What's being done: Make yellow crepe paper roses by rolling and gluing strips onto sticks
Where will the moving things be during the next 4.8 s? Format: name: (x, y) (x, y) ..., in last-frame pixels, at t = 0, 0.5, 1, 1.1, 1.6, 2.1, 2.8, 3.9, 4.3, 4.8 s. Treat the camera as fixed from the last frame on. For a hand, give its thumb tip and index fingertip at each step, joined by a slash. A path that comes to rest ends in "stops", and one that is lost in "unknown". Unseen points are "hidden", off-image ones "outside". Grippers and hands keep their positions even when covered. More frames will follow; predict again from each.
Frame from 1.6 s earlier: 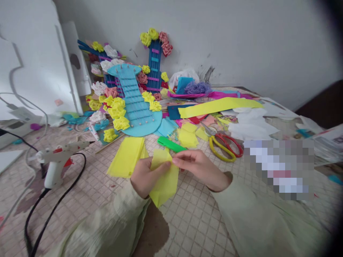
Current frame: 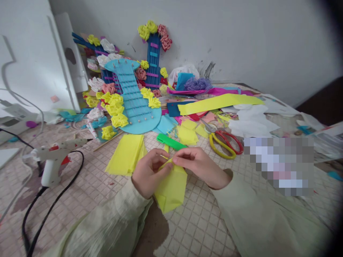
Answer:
yellow crepe paper strip: (171, 186) (171, 187) (170, 186) (170, 186) (171, 186) (171, 186) (174, 185) (175, 177) (169, 176) (169, 181)
left hand: (176, 164)/(170, 158) (176, 164)/(169, 159) (176, 164)/(168, 157) (176, 164)/(169, 157) (177, 164)/(169, 158) (175, 164)/(170, 159) (174, 165)/(170, 158) (171, 158)/(166, 154) (172, 159)/(170, 163) (174, 163)/(172, 165)
right hand: (173, 160)/(171, 163) (173, 160)/(171, 164) (172, 161)/(170, 165) (172, 161)/(170, 165) (173, 161)/(171, 166) (172, 160)/(171, 164) (172, 160)/(170, 165) (177, 152)/(175, 157) (174, 157)/(171, 162) (174, 157)/(171, 158)

